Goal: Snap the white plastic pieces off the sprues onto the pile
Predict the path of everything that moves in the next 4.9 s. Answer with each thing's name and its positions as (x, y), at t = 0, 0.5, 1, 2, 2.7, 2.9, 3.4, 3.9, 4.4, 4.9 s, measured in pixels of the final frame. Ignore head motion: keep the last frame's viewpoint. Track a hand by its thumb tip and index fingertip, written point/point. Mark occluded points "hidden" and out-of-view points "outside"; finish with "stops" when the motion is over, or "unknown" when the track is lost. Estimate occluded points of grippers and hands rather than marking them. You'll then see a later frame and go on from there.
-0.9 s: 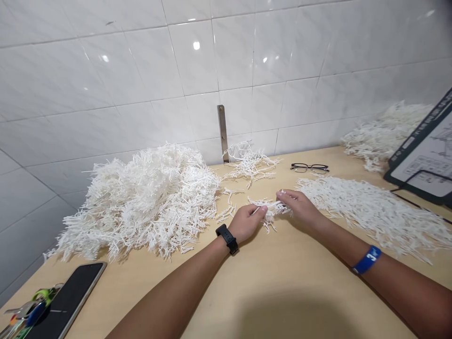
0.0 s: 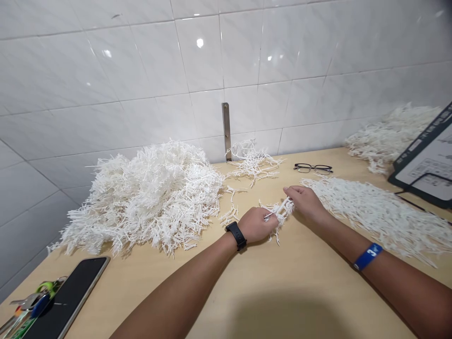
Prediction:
white plastic sprue with pieces: (280, 213) (296, 244) (283, 211) (273, 206) (275, 205) (272, 204) (271, 221) (279, 224) (273, 217) (271, 220)
left hand: (275, 218)/(264, 225) (279, 237)/(271, 243) (274, 216)/(259, 225) (268, 206)/(262, 222) (269, 207)/(267, 214) (272, 210)/(263, 194) (274, 217)/(271, 223) (282, 219)/(274, 227) (272, 210)/(268, 220) (277, 213)/(268, 224)
right hand: (284, 189)/(295, 200) (321, 173)/(330, 181) (305, 183)/(305, 189) (279, 202)/(278, 205) (282, 197)/(283, 203) (279, 200)/(282, 209) (272, 204)/(275, 214) (273, 199)/(273, 207) (268, 206)/(273, 214) (277, 195)/(287, 210)

